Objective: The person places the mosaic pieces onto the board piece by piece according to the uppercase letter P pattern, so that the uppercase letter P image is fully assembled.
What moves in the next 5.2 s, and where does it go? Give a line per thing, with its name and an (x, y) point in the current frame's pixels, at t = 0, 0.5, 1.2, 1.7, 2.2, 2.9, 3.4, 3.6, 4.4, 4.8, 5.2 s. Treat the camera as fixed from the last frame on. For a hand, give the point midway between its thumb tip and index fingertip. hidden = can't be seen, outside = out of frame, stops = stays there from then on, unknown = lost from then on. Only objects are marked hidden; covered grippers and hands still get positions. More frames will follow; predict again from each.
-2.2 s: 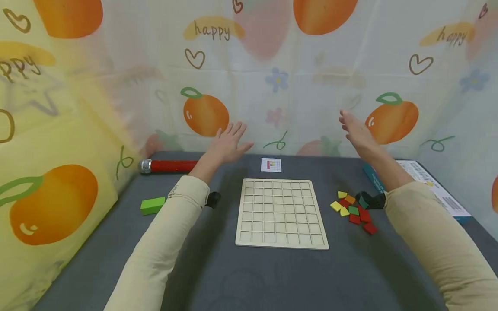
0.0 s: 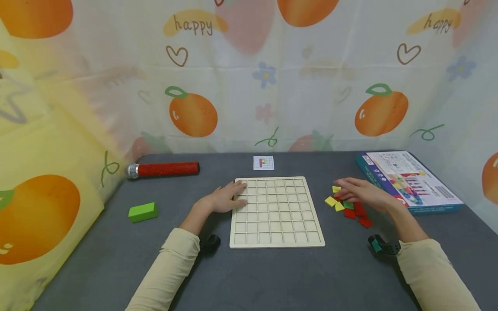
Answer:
yellow square mosaic tile: (339, 206) (339, 206) (339, 206) (338, 206) (339, 204) (339, 204) (338, 199) (338, 195) (313, 190) (300, 190) (292, 189)
right hand: (333, 183) (329, 188) (330, 202) (328, 201) (329, 202) (330, 202) (332, 199) (332, 196) (309, 191) (295, 190) (288, 188)

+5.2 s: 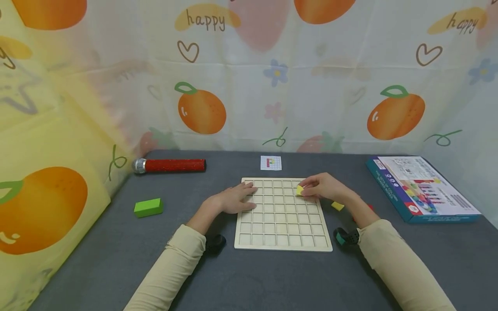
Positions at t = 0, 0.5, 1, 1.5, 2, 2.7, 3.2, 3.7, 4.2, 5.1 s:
yellow square mosaic tile: (300, 191) (293, 189) (288, 190) stops
right hand: (295, 189) (289, 187) (285, 188) (284, 187) (288, 182) (324, 164) (344, 170) (349, 180) (345, 189) (344, 193)

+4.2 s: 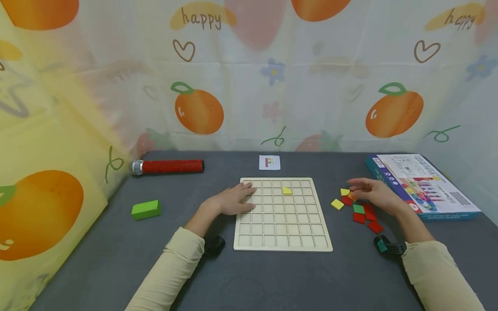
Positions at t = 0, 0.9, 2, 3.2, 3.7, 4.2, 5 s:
orange square mosaic tile: (352, 196) (353, 196) (353, 196) (336, 183) (314, 182) (297, 185) (284, 190)
right hand: (344, 188) (344, 192) (342, 194) (330, 180) (310, 180) (293, 182) (280, 186)

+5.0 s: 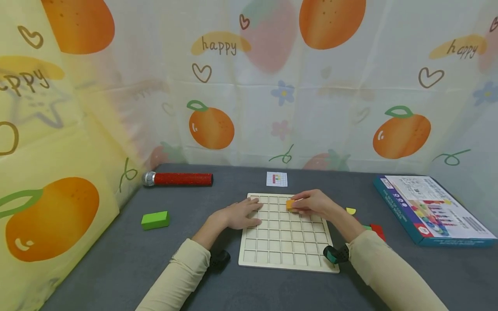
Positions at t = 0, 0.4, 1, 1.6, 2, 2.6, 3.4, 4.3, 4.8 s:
right hand: (287, 201) (283, 201) (281, 203) (280, 202) (279, 199) (277, 198) (286, 185) (329, 184) (338, 189)

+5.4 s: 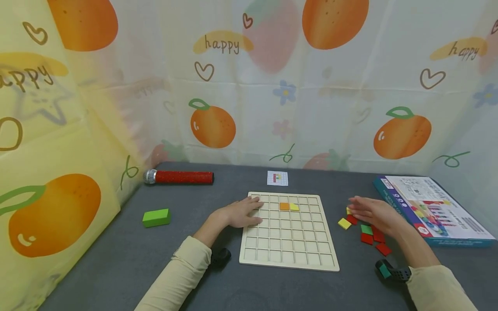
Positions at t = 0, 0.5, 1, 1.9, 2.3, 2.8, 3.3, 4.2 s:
red square mosaic tile: (352, 219) (352, 219) (352, 219) (352, 219) (353, 217) (354, 210) (351, 204) (336, 200)
right hand: (346, 198) (348, 200) (344, 208) (343, 214) (343, 214) (344, 208) (341, 203) (329, 200)

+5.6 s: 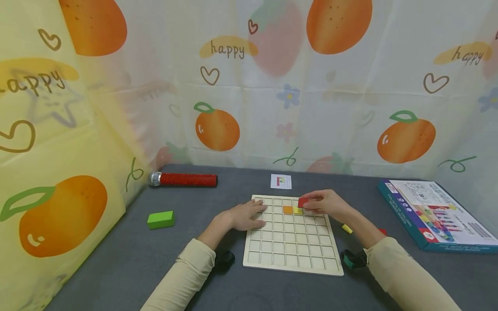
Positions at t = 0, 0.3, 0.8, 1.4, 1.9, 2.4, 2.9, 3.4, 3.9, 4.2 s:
red square mosaic tile: (303, 203) (296, 202) (288, 206) (280, 209) (282, 206) (279, 208) stops
right hand: (298, 201) (292, 201) (283, 203) (277, 203) (279, 202) (277, 204) (278, 201) (288, 198) (304, 196) (312, 196)

